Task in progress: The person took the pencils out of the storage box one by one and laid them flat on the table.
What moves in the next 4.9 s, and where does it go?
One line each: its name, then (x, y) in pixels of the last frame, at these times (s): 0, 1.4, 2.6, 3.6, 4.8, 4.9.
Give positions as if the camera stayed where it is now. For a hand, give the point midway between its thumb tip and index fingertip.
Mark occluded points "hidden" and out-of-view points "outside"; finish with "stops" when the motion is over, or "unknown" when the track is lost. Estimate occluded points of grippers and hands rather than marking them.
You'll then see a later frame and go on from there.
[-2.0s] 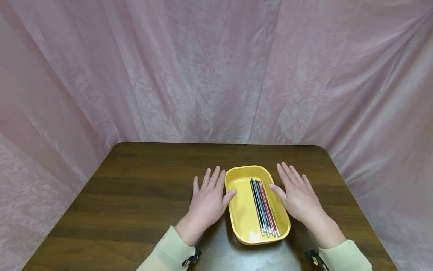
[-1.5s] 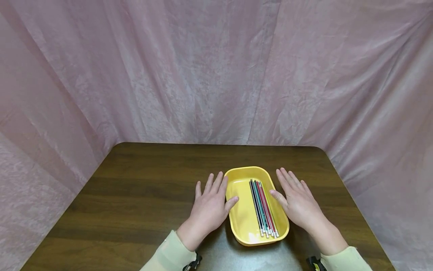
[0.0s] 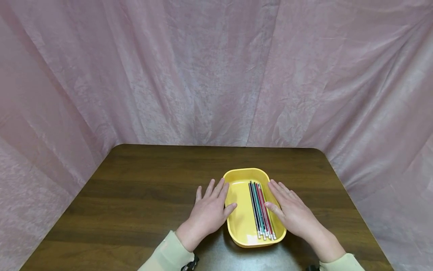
yellow plastic storage box: (254, 207) (240, 199) (235, 197) stops
right hand: (265, 193) (254, 187) (255, 186) (254, 194) stops

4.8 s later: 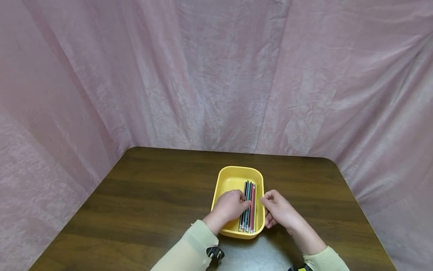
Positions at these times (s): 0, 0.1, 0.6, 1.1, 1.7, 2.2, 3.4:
dark purple pencil: (243, 205) (243, 205) (243, 205) (244, 205) (245, 206) (247, 205) (239, 193)
left hand: (245, 203) (244, 204) (242, 205) (242, 208) (242, 210) (243, 211) (237, 197)

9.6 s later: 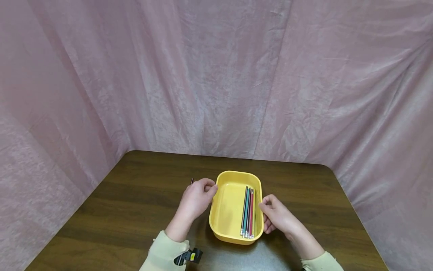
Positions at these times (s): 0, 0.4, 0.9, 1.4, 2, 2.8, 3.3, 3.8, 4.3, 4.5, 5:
left hand: (214, 185) (227, 188) (235, 192) (241, 194) (244, 203) (244, 208) stops

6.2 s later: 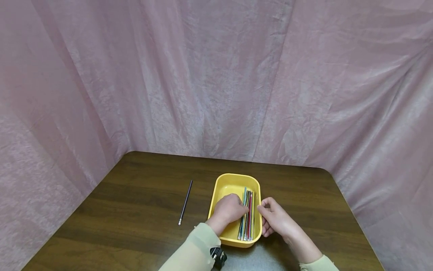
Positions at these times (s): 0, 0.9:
teal pencil: (242, 212) (238, 201)
left hand: (241, 210) (235, 198)

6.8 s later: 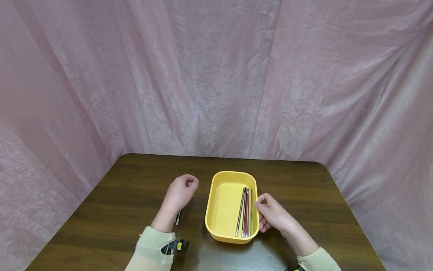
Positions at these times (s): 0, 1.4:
left hand: (195, 181) (229, 193)

